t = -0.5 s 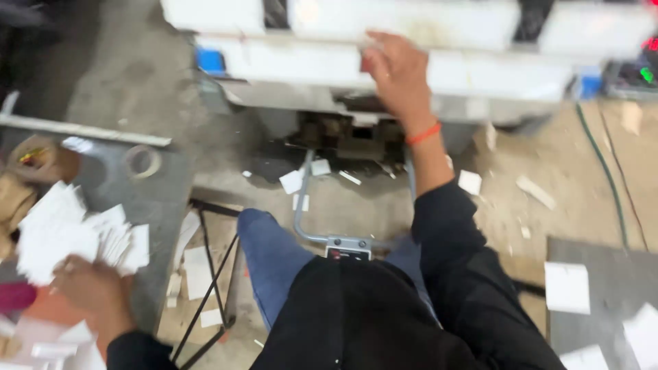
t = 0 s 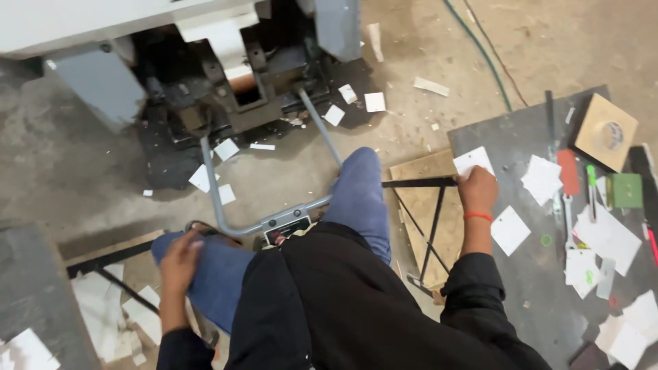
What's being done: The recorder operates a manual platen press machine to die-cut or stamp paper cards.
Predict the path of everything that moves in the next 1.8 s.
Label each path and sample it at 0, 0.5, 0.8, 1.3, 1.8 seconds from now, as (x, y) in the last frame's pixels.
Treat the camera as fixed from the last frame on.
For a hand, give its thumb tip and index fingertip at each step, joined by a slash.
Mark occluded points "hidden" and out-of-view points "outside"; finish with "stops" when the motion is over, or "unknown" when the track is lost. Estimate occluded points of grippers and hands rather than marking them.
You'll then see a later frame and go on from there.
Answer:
white paper card: hidden hidden hidden (246, 107) (209, 36)
left hand: (193, 246)/(187, 237) (258, 212)/(257, 205) (229, 196)/(231, 189) (281, 168)/(253, 127) outside
right hand: (454, 173)/(476, 168) (473, 173)/(476, 178) (514, 168)/(513, 161) (277, 118)/(260, 101) (208, 67)/(217, 45)

